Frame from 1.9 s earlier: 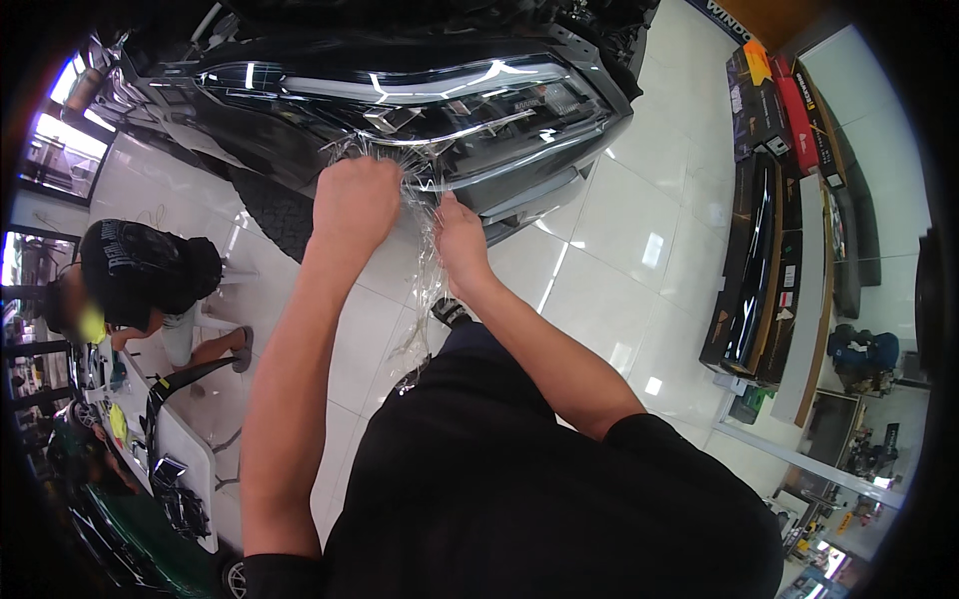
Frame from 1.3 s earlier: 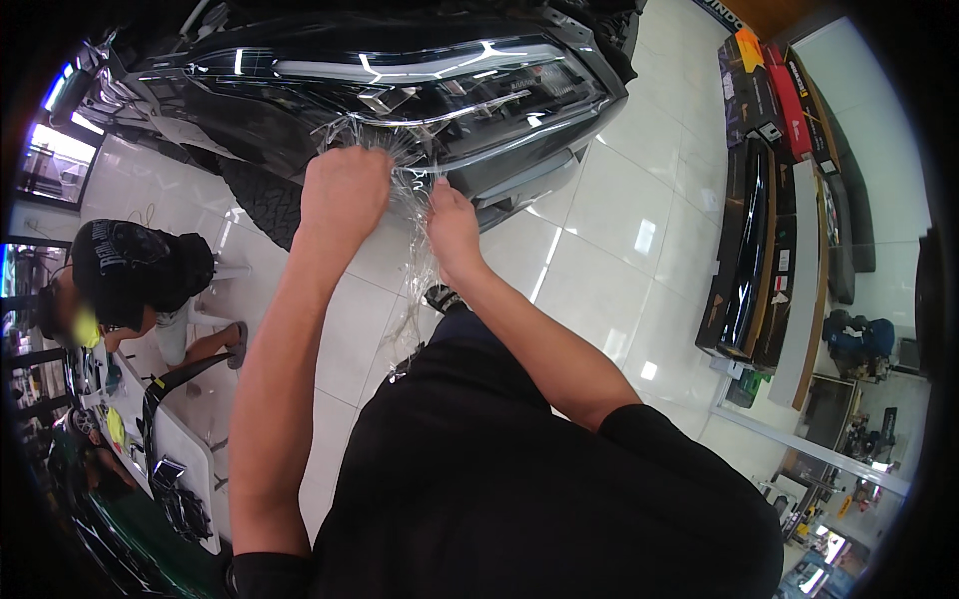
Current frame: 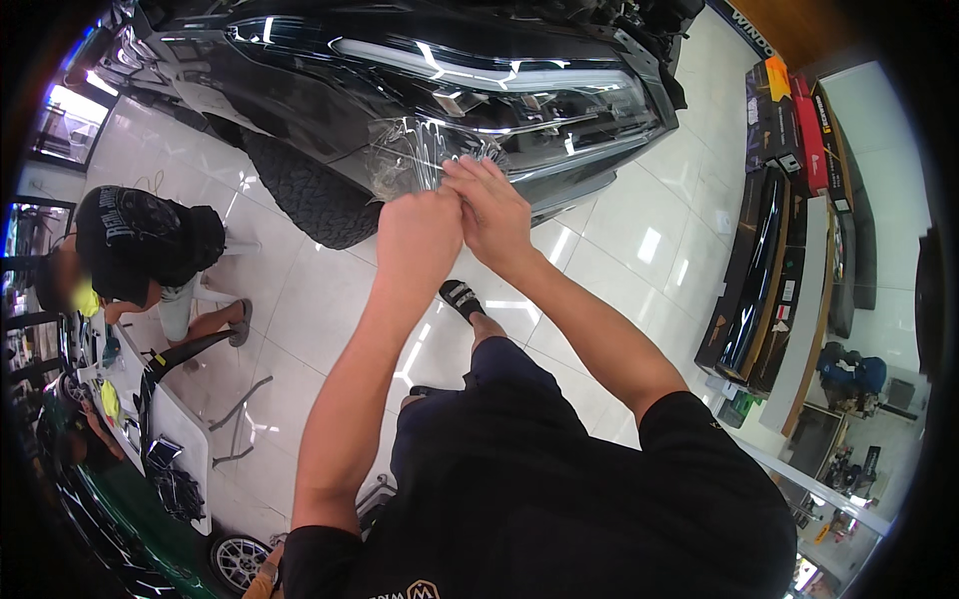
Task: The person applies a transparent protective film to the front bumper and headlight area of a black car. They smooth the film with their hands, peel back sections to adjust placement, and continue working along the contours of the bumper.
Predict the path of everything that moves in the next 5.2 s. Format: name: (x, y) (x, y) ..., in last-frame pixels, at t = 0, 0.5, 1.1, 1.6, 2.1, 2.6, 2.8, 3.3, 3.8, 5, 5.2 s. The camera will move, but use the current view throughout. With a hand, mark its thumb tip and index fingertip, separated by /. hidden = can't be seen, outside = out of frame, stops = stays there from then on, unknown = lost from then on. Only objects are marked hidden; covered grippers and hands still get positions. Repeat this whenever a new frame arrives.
transparent protective film: (423, 162) (425, 168) (431, 179) (443, 190) (446, 195) (452, 200) (451, 205) (456, 207) (462, 213) (457, 190) (459, 189)
left hand: (447, 209)/(442, 214) (452, 224)/(447, 228) (352, 141)/(355, 178) (410, 153)/(423, 184) (414, 167)/(425, 194) (415, 180)/(424, 208) (416, 185)/(425, 212) (421, 194)/(433, 218) (428, 201)/(443, 222) (394, 150)/(412, 162) (395, 152)/(412, 162)
right hand: (462, 195)/(449, 178) (468, 206)/(454, 190) (468, 203)/(456, 195) (474, 199)/(462, 193) (491, 205)/(473, 200) (497, 213)/(478, 206) (497, 216)/(478, 208) (496, 217)/(482, 212) (500, 220)/(488, 216) (494, 212)/(488, 210) (501, 211)/(493, 209)

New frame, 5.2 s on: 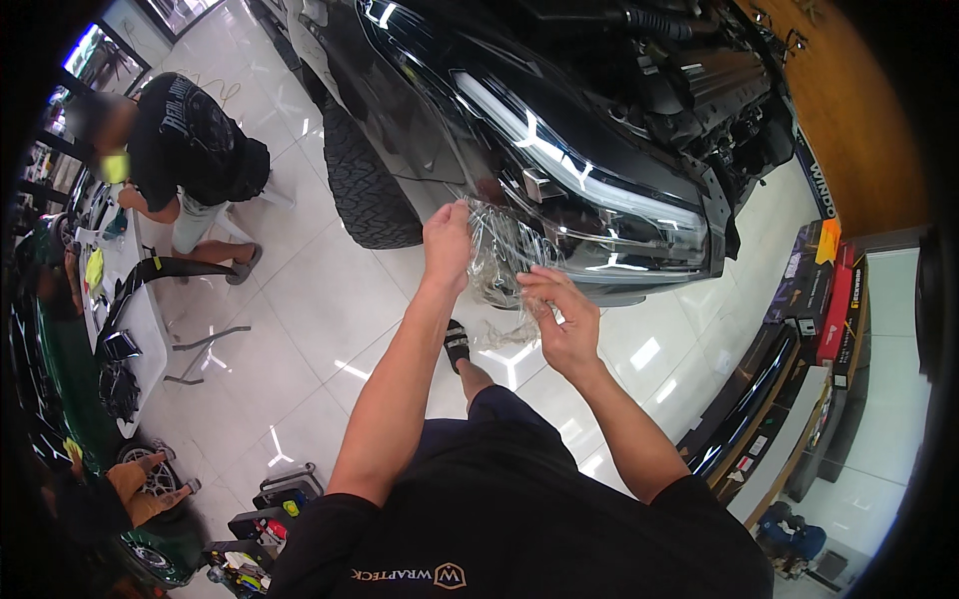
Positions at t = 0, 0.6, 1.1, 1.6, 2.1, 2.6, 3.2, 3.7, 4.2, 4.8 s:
transparent protective film: (505, 261) (509, 262) (509, 263) (500, 256) (511, 256) (518, 263) (527, 286) (532, 299) (525, 316) (543, 324)
left hand: (462, 197)/(473, 213) (465, 208)/(472, 222) (460, 211)/(470, 229) (456, 184)/(463, 208) (458, 217)/(467, 233) (470, 231)/(480, 232) (477, 257)/(487, 260) (480, 282)/(488, 290) (473, 303)/(474, 316) (492, 322)/(501, 350)
right hand: (534, 299)/(528, 294) (540, 300)/(534, 296) (540, 305)/(537, 300) (531, 300)/(526, 294) (538, 297)/(533, 291) (546, 291)/(541, 285) (566, 287)/(556, 282) (572, 295)/(562, 288) (573, 305)/(565, 299) (593, 317)/(582, 305)

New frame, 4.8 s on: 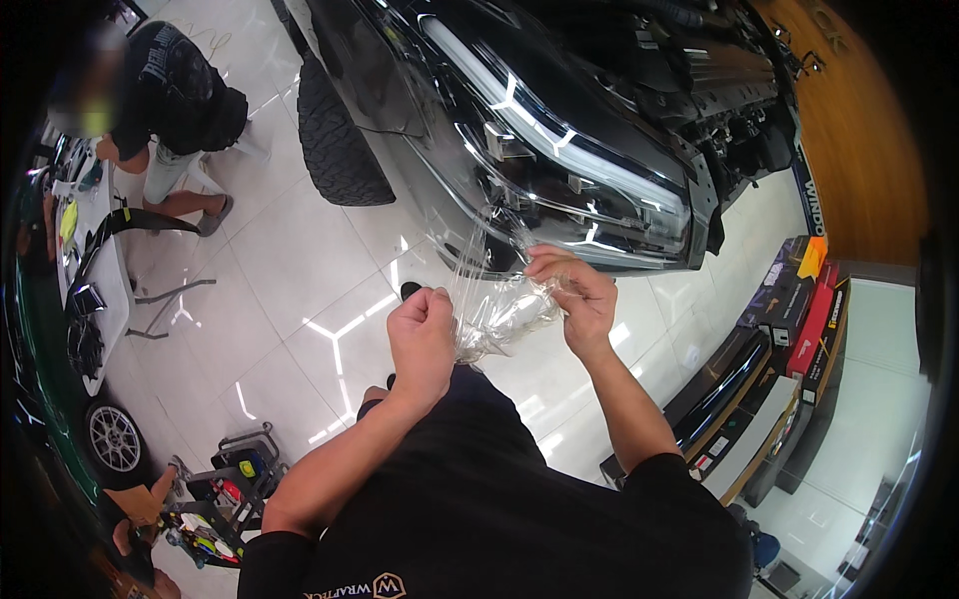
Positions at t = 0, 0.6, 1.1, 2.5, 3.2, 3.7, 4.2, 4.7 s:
transparent protective film: (494, 295) (505, 311) (523, 305) (473, 533) (288, 596) (199, 573) (161, 550) (232, 590)
left hand: (440, 287)/(446, 319) (456, 307)/(457, 342) (476, 315)/(490, 341) (415, 554)/(413, 550) (283, 596)/(264, 572) (190, 578)/(194, 583) (148, 549)/(141, 551) outside
right hand: (551, 292)/(540, 278) (565, 293)/(549, 284) (562, 271)/(544, 263) (506, 498)/(493, 506) (268, 598)/outside (177, 558)/(199, 561) (147, 544)/(159, 540) (226, 593)/(233, 587)

